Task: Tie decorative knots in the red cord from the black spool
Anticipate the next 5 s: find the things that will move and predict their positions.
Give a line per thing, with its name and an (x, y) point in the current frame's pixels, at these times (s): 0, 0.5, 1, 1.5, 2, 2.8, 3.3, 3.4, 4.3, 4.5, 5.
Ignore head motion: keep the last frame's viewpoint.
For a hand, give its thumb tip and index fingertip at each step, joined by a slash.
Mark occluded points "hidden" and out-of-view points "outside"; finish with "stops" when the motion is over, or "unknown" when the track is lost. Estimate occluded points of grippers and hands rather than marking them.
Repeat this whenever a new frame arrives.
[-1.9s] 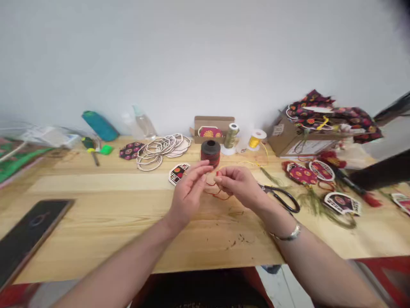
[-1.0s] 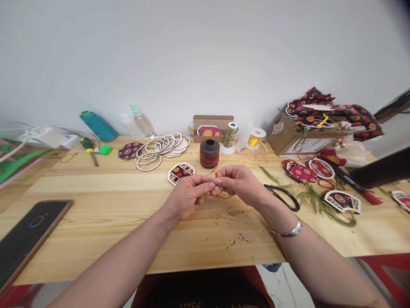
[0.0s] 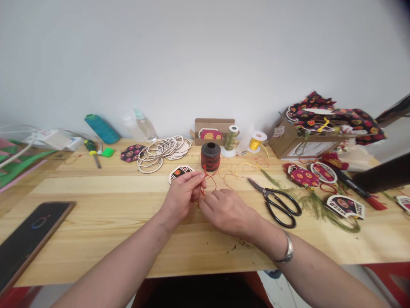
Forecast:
red cord: (206, 182) (211, 179) (215, 178) (215, 180) (214, 179) (221, 181) (217, 182) (218, 184) (214, 183) stops
left hand: (207, 174)/(205, 179) (212, 177)/(213, 179) (215, 182)/(217, 181) (216, 182)/(217, 182) (214, 182)/(216, 185) (221, 196)/(224, 200) (197, 178)/(202, 186) (190, 173)/(196, 179) (217, 185)/(219, 183) (217, 185)/(219, 185) (212, 179)/(212, 180)
right hand: (207, 205)/(207, 209) (214, 175)/(211, 176) (213, 178)/(215, 182) (213, 177)/(216, 181) (212, 179)/(215, 182) (222, 169)/(224, 176) (220, 169)/(226, 177) (217, 176)/(222, 181) (213, 182)/(217, 185) (212, 181)/(218, 185) (216, 175)/(217, 183)

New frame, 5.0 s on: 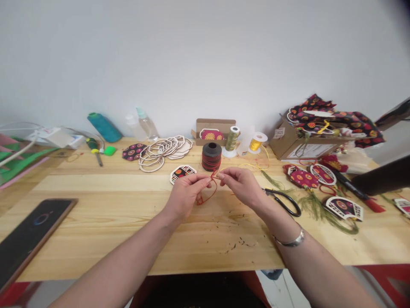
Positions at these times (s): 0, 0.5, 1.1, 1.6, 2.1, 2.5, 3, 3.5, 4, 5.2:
left hand: (212, 178)/(213, 179) (209, 175)/(211, 179) (211, 176)/(210, 178) (217, 181)/(218, 183) (217, 181)/(219, 183) (217, 181)/(218, 183) (216, 182)/(218, 184) (214, 181)/(216, 185) (211, 185)/(213, 187) (218, 184)/(219, 186)
right hand: (217, 175)/(218, 183) (211, 191)/(207, 195) (219, 174)/(216, 176) (215, 176)/(216, 178) (218, 173)/(219, 178) (214, 176)/(214, 179) (213, 179)/(216, 183) (224, 170)/(224, 175) (220, 169)/(224, 178) (213, 179)/(217, 184)

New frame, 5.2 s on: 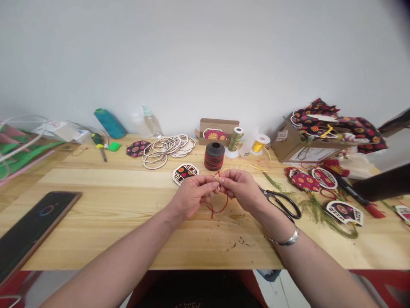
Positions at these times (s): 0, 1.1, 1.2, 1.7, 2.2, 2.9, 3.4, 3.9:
red cord: (218, 184) (214, 179) (213, 179) (210, 178) (215, 178) (218, 179) stops
left hand: (221, 184)/(221, 185) (213, 175)/(214, 177) (212, 174)/(213, 177) (211, 175)/(208, 175) (218, 179)/(218, 181) (220, 180)/(222, 181) stops
right hand: (216, 178)/(220, 183) (219, 179)/(219, 184) (218, 181)/(219, 185) (199, 248)/(213, 243) (217, 178)/(215, 174) (219, 175)/(221, 179) (217, 176)/(217, 179) (217, 177)/(219, 183)

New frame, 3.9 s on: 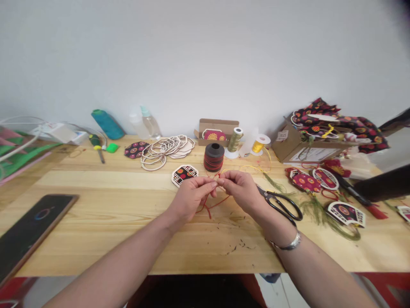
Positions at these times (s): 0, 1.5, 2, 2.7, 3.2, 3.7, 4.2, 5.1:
left hand: (219, 182)/(221, 186) (217, 182)/(220, 173) (218, 184)/(220, 184) (216, 180)/(217, 182) (212, 177)/(212, 182) (213, 177)/(212, 178) (217, 182)/(219, 183) (216, 182)/(217, 185)
right hand: (217, 179)/(218, 184) (217, 178)/(221, 185) (215, 179)/(219, 184) (219, 177)/(215, 180) (214, 194)/(213, 198) (223, 177)/(222, 185) (215, 177)/(218, 181) (214, 180)/(218, 183)

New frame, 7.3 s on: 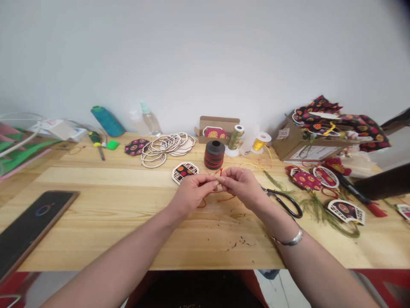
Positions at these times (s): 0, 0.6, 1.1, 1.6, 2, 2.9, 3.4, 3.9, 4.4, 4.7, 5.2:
red cord: (219, 181) (218, 180) (211, 178) (210, 178) (216, 178) (220, 181) (219, 179) (219, 178) (222, 177) (222, 179) (220, 181)
left hand: (220, 182)/(223, 182) (219, 181)/(221, 180) (213, 172)/(213, 175) (213, 174)/(211, 175) (218, 179)/(220, 180) (221, 182)/(222, 186) (219, 179)/(219, 184) (217, 178)/(217, 180) (223, 191)/(224, 192) (222, 189)/(221, 188) (219, 180)/(221, 180)
right hand: (216, 177)/(221, 182) (217, 177)/(219, 182) (215, 183)/(214, 185) (215, 198)/(212, 205) (216, 176)/(215, 177) (219, 174)/(222, 179) (217, 177)/(219, 180) (223, 172)/(224, 177) (224, 169)/(227, 176) (222, 170)/(227, 178) (218, 176)/(221, 182)

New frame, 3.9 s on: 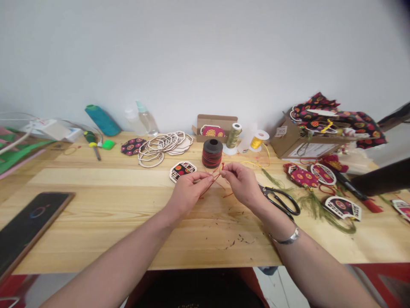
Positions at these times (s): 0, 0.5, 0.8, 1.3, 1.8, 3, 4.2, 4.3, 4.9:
left hand: (215, 177)/(215, 179) (221, 190)/(222, 191) (220, 188)/(219, 187) (217, 179)/(219, 179) (217, 181)/(218, 182) (211, 173)/(210, 179) (216, 177)/(216, 180) stops
right hand: (221, 171)/(222, 176) (222, 168)/(224, 174) (220, 169)/(225, 177) (215, 175)/(219, 181) (214, 177)/(218, 183) (212, 197)/(209, 201) (213, 175)/(218, 179) (215, 174)/(219, 178) (221, 171)/(222, 176)

